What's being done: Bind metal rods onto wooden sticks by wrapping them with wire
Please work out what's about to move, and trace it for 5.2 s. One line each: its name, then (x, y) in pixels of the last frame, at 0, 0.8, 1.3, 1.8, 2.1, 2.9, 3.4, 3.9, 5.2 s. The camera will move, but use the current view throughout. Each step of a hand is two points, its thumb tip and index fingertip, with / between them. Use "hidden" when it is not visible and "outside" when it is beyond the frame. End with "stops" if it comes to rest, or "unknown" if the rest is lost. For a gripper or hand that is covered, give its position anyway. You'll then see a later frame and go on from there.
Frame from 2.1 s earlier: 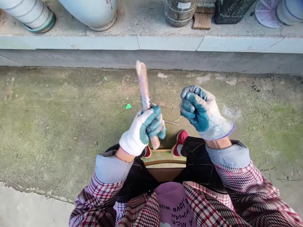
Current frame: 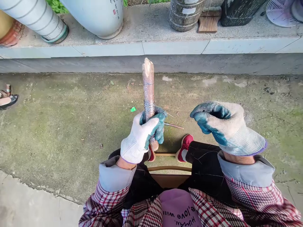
thick wire-wrapped wooden stick: (150, 107) (153, 110) (155, 109) (153, 107) (152, 105) (157, 108) (176, 109) (177, 117) (136, 100)
thin metal wire: (169, 115) (174, 120) (175, 123) (175, 123) (174, 124) (173, 132) (173, 128) (175, 138) hidden
left hand: (163, 117)/(162, 116) (167, 122)/(165, 123) (170, 128)/(168, 124) (170, 128)/(170, 125) (166, 128)/(164, 128) (170, 128)/(167, 127) (171, 129)/(166, 128) (175, 133)/(171, 130) (152, 113)/(149, 111)
right hand: (194, 115)/(195, 116) (176, 123)/(173, 123) (183, 124)/(180, 121) (182, 123)/(179, 121) (181, 122)/(179, 121) (175, 129)/(175, 127) (179, 129)/(175, 130) unknown

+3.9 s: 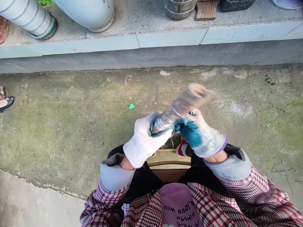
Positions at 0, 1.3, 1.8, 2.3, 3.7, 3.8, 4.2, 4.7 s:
thick wire-wrapped wooden stick: (174, 112) (131, 97) (153, 102) (147, 99) (145, 95) (144, 95) (139, 89) (105, 88)
thinner stick with wire coil: (171, 121) (171, 121) (171, 121) (171, 121) (171, 121) (171, 121) (171, 121) (163, 116)
thin metal wire: (172, 134) hidden hidden hidden (159, 103) (160, 105) (144, 96) (127, 86)
left hand: (172, 129)/(168, 126) (148, 110)/(146, 108) (162, 116)/(157, 116) (161, 112)/(156, 110) (157, 107)/(157, 105) (158, 108)/(156, 106) (151, 102)/(149, 101) (127, 94)/(120, 107)

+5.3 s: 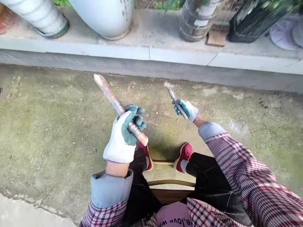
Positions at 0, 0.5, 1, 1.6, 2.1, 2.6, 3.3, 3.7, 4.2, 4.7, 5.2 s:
thick wire-wrapped wooden stick: (121, 110) (138, 118) (137, 113) (117, 118) (132, 120) (128, 121) (111, 125) (102, 132) (113, 123) (125, 123) (123, 140)
thinner stick with wire coil: (178, 104) (185, 125) (173, 119) (167, 127) (182, 146) (178, 142) (176, 147) (177, 146) (177, 139) (173, 134) (173, 130)
left hand: (136, 111)/(133, 110) (155, 119)/(146, 119) (160, 125)/(151, 121) (148, 127)/(145, 120) (164, 137)/(159, 128) (160, 133)/(155, 127) (157, 138)/(150, 132) (160, 145)/(149, 138) (160, 136)/(157, 130) (167, 132)/(162, 129) (174, 136)/(169, 136)
right hand: (176, 102)/(173, 105) (183, 133)/(178, 128) (180, 132)/(178, 125) (182, 136)/(178, 126) (185, 146)/(171, 140) (179, 149)/(170, 137) (183, 149)/(176, 139) (186, 145)/(179, 135) (185, 145)/(181, 138) (178, 139)/(178, 136) (181, 134)/(180, 132)

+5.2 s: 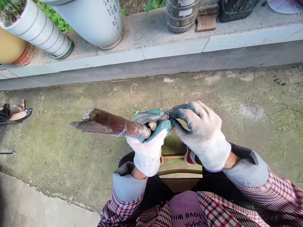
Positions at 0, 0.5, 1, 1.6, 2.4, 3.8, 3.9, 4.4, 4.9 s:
thick wire-wrapped wooden stick: (121, 127) (117, 128) (124, 117) (141, 110) (159, 107) (118, 110) (129, 110) (141, 111) (148, 111)
thinner stick with wire coil: (166, 116) (169, 112) (165, 108) (174, 118) stops
left hand: (166, 120)/(160, 120) (163, 119)/(160, 117) (154, 116)/(150, 111) (162, 114)/(161, 113) (178, 118)/(175, 114) (136, 110)/(133, 106) (145, 112)/(143, 106) (161, 114)/(156, 106) (166, 116)/(163, 112)
right hand: (174, 119)/(174, 117) (181, 114)/(185, 117) (186, 117)/(184, 116) (186, 116)/(182, 118) (187, 111)/(183, 102) (198, 98)/(200, 96) (193, 94)/(192, 91) (166, 119)/(162, 113) (172, 113)/(172, 114)

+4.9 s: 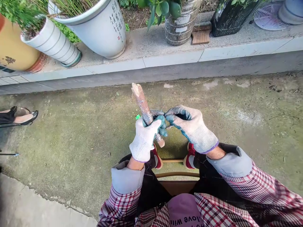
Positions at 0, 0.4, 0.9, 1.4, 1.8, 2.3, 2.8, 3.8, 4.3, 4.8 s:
thick wire-wrapped wooden stick: (147, 115) (154, 118) (144, 114) (144, 115) (147, 117) (157, 119) (155, 119) (149, 119) (151, 127) (149, 124)
thin metal wire: (166, 120) (171, 121) (160, 114) (160, 118) (165, 120) (167, 117) (167, 118) (166, 119) (167, 121) (168, 124)
left hand: (163, 119)/(161, 116) (168, 125)/(165, 123) (161, 118)/(159, 114) (161, 119)/(160, 118) (163, 120)/(162, 118) (165, 123)/(162, 120) (168, 126)/(165, 124) (165, 122)/(162, 121) (160, 121)/(158, 125) (165, 127)/(163, 125)
right hand: (168, 117)/(168, 118) (180, 106)/(181, 109) (164, 128)/(161, 126) (164, 129)/(163, 126) (171, 123)/(169, 123) (171, 119)/(171, 119) (172, 121)/(170, 118) (171, 123)/(168, 121) (171, 128)/(166, 127) (167, 129)/(169, 128)

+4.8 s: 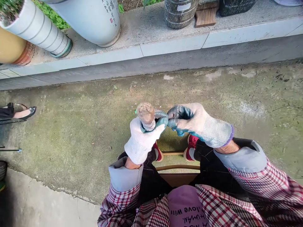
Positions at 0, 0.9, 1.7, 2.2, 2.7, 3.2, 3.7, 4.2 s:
thick wire-wrapped wooden stick: (148, 119) (148, 120) (147, 117) (159, 121) (151, 123) (143, 116) (145, 115) (163, 127)
left hand: (165, 122)/(163, 119) (162, 116)/(158, 120) (164, 119)/(162, 118) (166, 121)/(163, 117) (162, 114)/(155, 123) (162, 118)/(159, 117) (163, 118)/(160, 118) (167, 124)/(164, 117)
right hand: (167, 123)/(169, 122) (170, 122)/(165, 120) (170, 120)/(169, 121) (172, 118)/(168, 117) (170, 121)/(165, 121) (167, 118)/(166, 117) (171, 121)/(169, 121) (168, 116)/(169, 117)

